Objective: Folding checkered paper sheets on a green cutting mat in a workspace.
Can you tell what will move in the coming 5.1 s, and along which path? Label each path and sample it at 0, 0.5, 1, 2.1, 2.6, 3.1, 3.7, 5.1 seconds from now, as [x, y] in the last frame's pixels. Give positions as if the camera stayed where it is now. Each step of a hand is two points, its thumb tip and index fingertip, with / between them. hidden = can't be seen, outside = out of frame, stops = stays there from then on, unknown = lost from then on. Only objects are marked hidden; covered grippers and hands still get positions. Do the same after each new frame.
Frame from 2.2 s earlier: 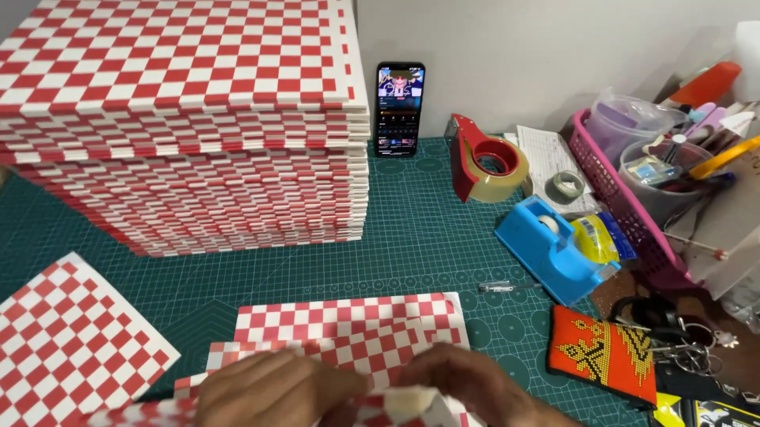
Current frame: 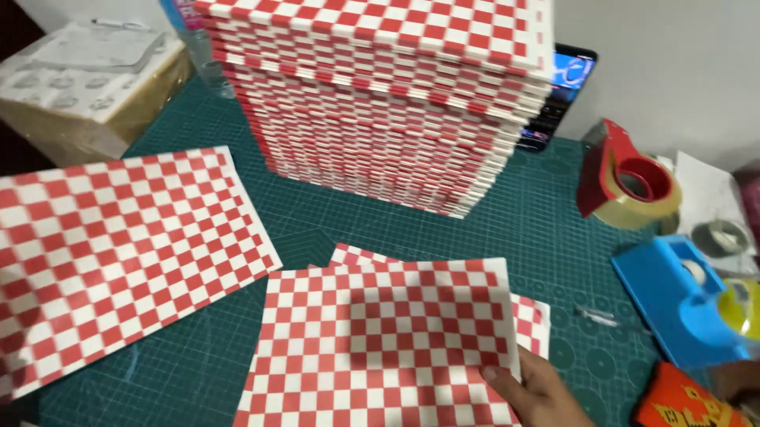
bundle of red-and-white checkered paper sheets: [380, 350] [382, 346] [377, 367] [384, 332] [382, 336] [368, 331] [403, 352] [406, 324]
right hand: [484, 364]/[463, 346] [478, 354]/[468, 342] [486, 364]/[459, 348] [504, 361]/[492, 330] [493, 346]/[483, 312] [505, 359]/[491, 323] [554, 379]/[569, 348] [526, 359]/[522, 346]

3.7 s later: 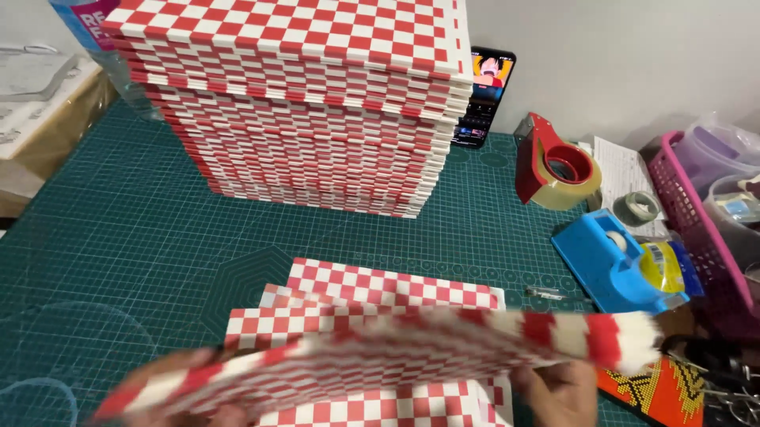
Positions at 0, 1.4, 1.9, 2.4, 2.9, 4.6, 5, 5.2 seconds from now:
bundle of red-and-white checkered paper sheets: [374, 356] [373, 326] [370, 327] [370, 326] [370, 327] [391, 276] outside outside
left hand: [232, 380]/[211, 352] [269, 363]/[255, 349] [285, 350]/[275, 328] [283, 355]/[263, 333] [284, 358]/[263, 333] [240, 303]/[222, 281] outside outside
right hand: [515, 356]/[524, 325] [487, 342]/[482, 330] [453, 319]/[447, 300] [458, 327]/[453, 305] [460, 330]/[456, 306] [528, 325]/[537, 277] outside outside

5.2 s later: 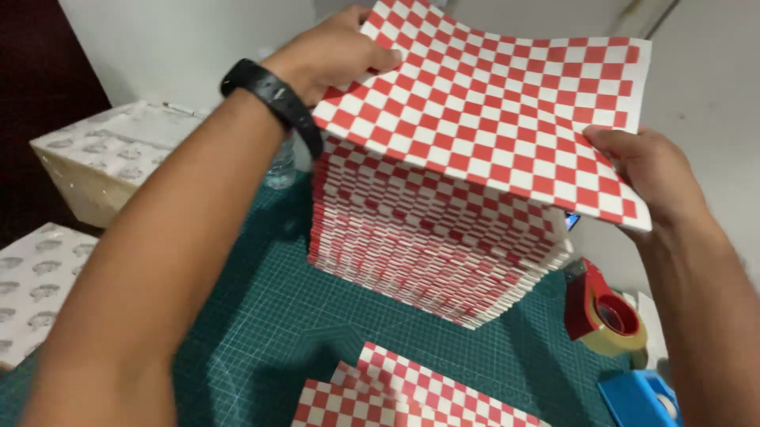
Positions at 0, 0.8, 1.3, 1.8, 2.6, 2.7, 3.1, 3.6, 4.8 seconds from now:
bundle of red-and-white checkered paper sheets: [487, 109] [462, 152] [453, 151] [441, 144] stops
left hand: [408, 61]/[381, 30] [347, 161]/[341, 140] [347, 164]/[337, 145] [346, 163]/[334, 142] [436, 201]/[431, 163] [435, 198]/[430, 164] [437, 198]/[431, 164] [448, 212]/[454, 157] [445, 204]/[431, 165]
right hand: [582, 134]/[584, 133] [548, 170]/[549, 184] [590, 140]/[618, 117] [490, 170]/[497, 185] [494, 173]/[498, 189] [490, 171]/[494, 184] [472, 167]/[484, 176] [478, 170]/[494, 190] [457, 203]/[479, 186]

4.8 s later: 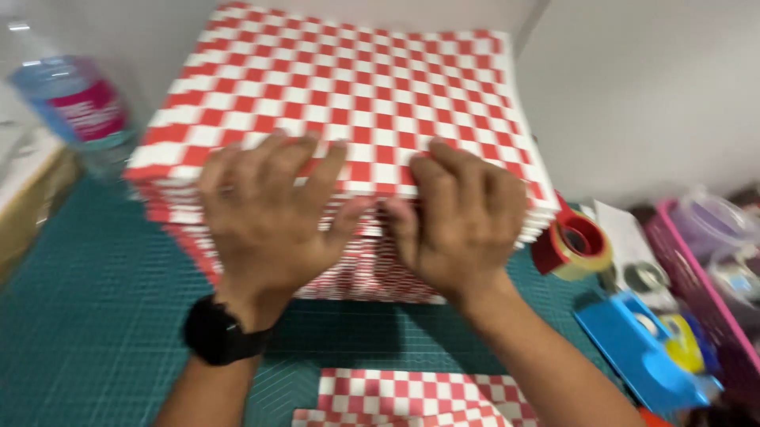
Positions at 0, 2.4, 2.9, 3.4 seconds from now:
left hand: [375, 199]/[338, 145] [321, 228]/[296, 172] [310, 223]/[299, 176] [310, 223]/[297, 172]

